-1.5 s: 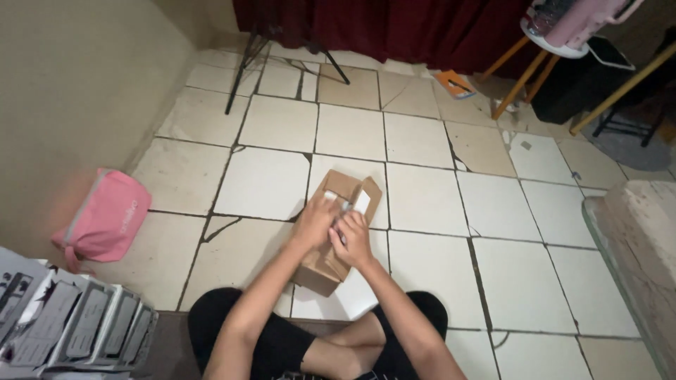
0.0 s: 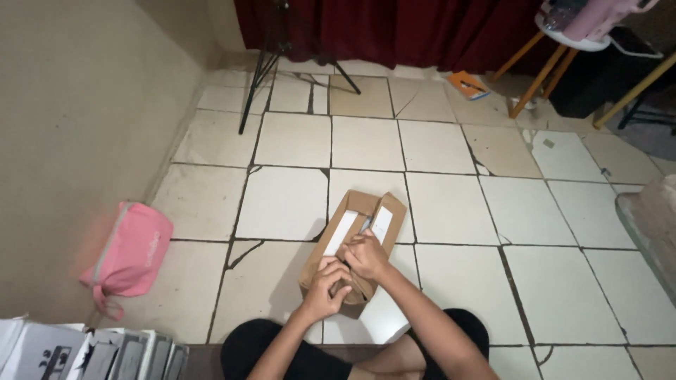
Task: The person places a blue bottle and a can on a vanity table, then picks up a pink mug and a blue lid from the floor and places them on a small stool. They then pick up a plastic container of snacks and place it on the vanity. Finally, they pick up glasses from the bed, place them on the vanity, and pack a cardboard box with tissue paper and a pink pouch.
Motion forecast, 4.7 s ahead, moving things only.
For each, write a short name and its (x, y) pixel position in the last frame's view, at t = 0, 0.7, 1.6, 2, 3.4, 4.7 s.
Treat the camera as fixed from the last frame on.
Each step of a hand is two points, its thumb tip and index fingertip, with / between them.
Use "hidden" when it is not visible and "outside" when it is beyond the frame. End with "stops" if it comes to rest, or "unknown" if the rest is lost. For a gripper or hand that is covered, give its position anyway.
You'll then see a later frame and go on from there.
brown cardboard box: (353, 250) (357, 254) (351, 266) (341, 251) stops
pink zippered pouch: (129, 250) (129, 250) (129, 250) (129, 250) (190, 261) (358, 227)
left hand: (354, 286)/(351, 283) (364, 284)/(364, 284) (370, 286)/(331, 240) (341, 268)/(299, 229) (171, 244)/(166, 249) (329, 221)/(317, 222)
right hand: (342, 246)/(349, 259) (351, 273)/(351, 255) (349, 222)/(348, 221) (314, 214)/(313, 212) (186, 257)/(203, 203) (371, 215)/(393, 212)

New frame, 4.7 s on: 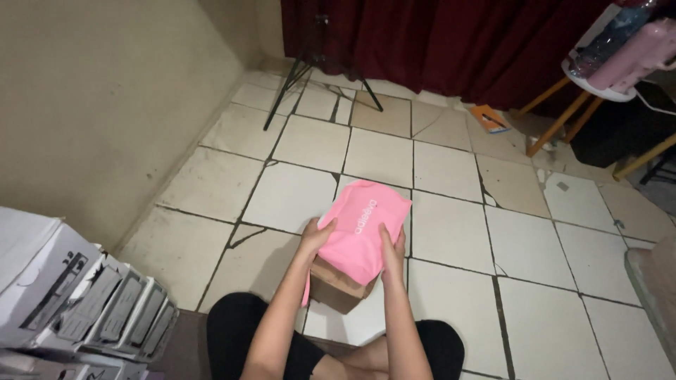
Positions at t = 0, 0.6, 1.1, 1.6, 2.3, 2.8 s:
brown cardboard box: (346, 268) (344, 270) (287, 253) (209, 231) (140, 217) (140, 223)
pink zippered pouch: (363, 229) (358, 231) (293, 212) (202, 194) (106, 200) (107, 202)
left hand: (338, 219)/(326, 220) (317, 243)/(327, 251) (258, 237)/(267, 241) (171, 262)/(173, 268) (151, 260)/(156, 258) (154, 255)/(151, 268)
right hand: (377, 216)/(399, 220) (375, 260)/(377, 256) (313, 234)/(323, 231) (228, 215)/(246, 212) (128, 220)/(159, 220) (149, 234)/(171, 226)

